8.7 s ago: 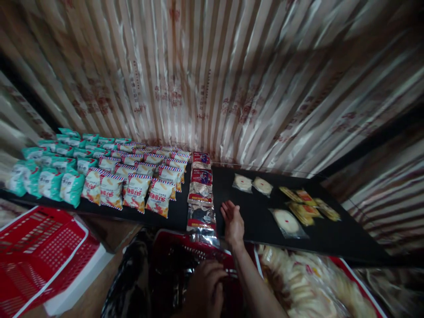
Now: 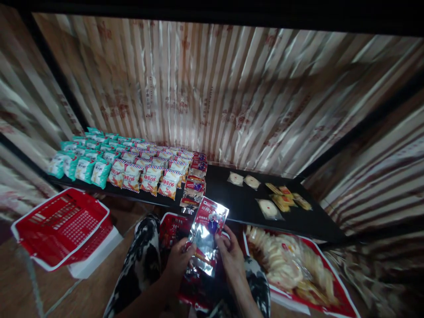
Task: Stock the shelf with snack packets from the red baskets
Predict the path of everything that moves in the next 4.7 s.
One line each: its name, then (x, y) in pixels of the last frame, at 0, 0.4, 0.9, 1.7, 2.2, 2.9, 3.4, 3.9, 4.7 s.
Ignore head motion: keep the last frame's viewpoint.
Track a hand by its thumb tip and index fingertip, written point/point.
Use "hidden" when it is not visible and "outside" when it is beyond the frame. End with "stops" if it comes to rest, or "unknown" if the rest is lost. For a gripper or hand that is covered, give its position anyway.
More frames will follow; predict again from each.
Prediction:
red and silver snack packet: (206, 233) (206, 215) (198, 185) stops
left hand: (198, 242)/(195, 247) (198, 225)/(199, 225) (193, 192)/(188, 186) (193, 192)/(189, 187) (191, 197)/(192, 187) (192, 198)/(196, 194) (188, 239)/(195, 239) (182, 266)/(185, 270) (185, 257)/(185, 260)
right hand: (218, 234)/(224, 225) (216, 207)/(220, 205) (206, 180)/(206, 177) (192, 177)/(195, 172) (191, 179)/(195, 172) (192, 178)/(195, 173) (208, 212)/(208, 206) (195, 273)/(191, 259) (199, 263)/(192, 266)

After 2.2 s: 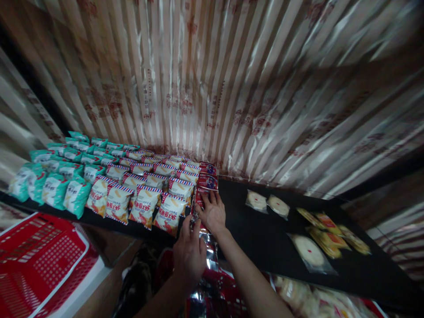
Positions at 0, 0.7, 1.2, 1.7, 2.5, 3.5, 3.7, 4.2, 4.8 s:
red and silver snack packet: hidden hidden hidden outside (196, 317) outside outside outside outside
left hand: (200, 239)/(200, 221) (201, 240)/(206, 232) outside/(207, 317) outside outside outside outside outside outside
right hand: (198, 204)/(203, 193) (199, 204)/(203, 195) (227, 273)/(226, 258) outside outside outside outside outside outside

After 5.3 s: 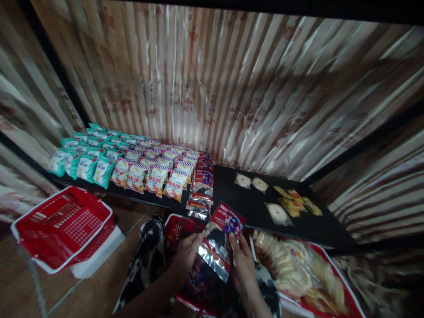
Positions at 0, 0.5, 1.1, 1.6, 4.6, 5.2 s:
red and silver snack packet: (219, 240) (233, 222) (203, 190) (202, 197) (204, 194) (204, 194)
red and silver snack packet: hidden hidden hidden hidden (210, 260) (220, 248)
left hand: (203, 235)/(208, 243) (204, 212)/(207, 205) (192, 205)/(196, 200) (191, 207)/(196, 203) (199, 226)/(201, 231) (207, 248)/(205, 244)
right hand: (230, 234)/(232, 233) (240, 216)/(242, 217) (209, 184)/(212, 182) (210, 189)/(216, 182) (218, 256)/(210, 250) (226, 244)/(220, 242)

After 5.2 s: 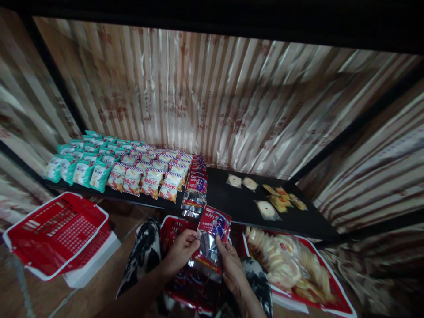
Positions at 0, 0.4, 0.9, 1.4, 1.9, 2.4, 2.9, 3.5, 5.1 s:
red and silver snack packet: (211, 239) (211, 226) (213, 174) (203, 160) (200, 163) stops
left hand: (200, 242)/(198, 239) (199, 230)/(200, 227) (208, 185)/(208, 175) (208, 172)/(205, 166) (207, 171)/(203, 166) (205, 170)/(202, 166) (208, 170)/(207, 166) (207, 243)/(217, 239) unknown
right hand: (217, 236)/(212, 236) (217, 225)/(216, 218) (217, 171)/(220, 169) unknown

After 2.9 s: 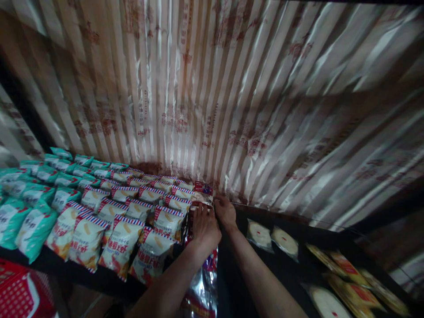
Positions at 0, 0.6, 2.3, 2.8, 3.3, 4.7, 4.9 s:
left hand: (214, 223)/(213, 211) outside unknown
right hand: (217, 201)/(215, 198) outside unknown

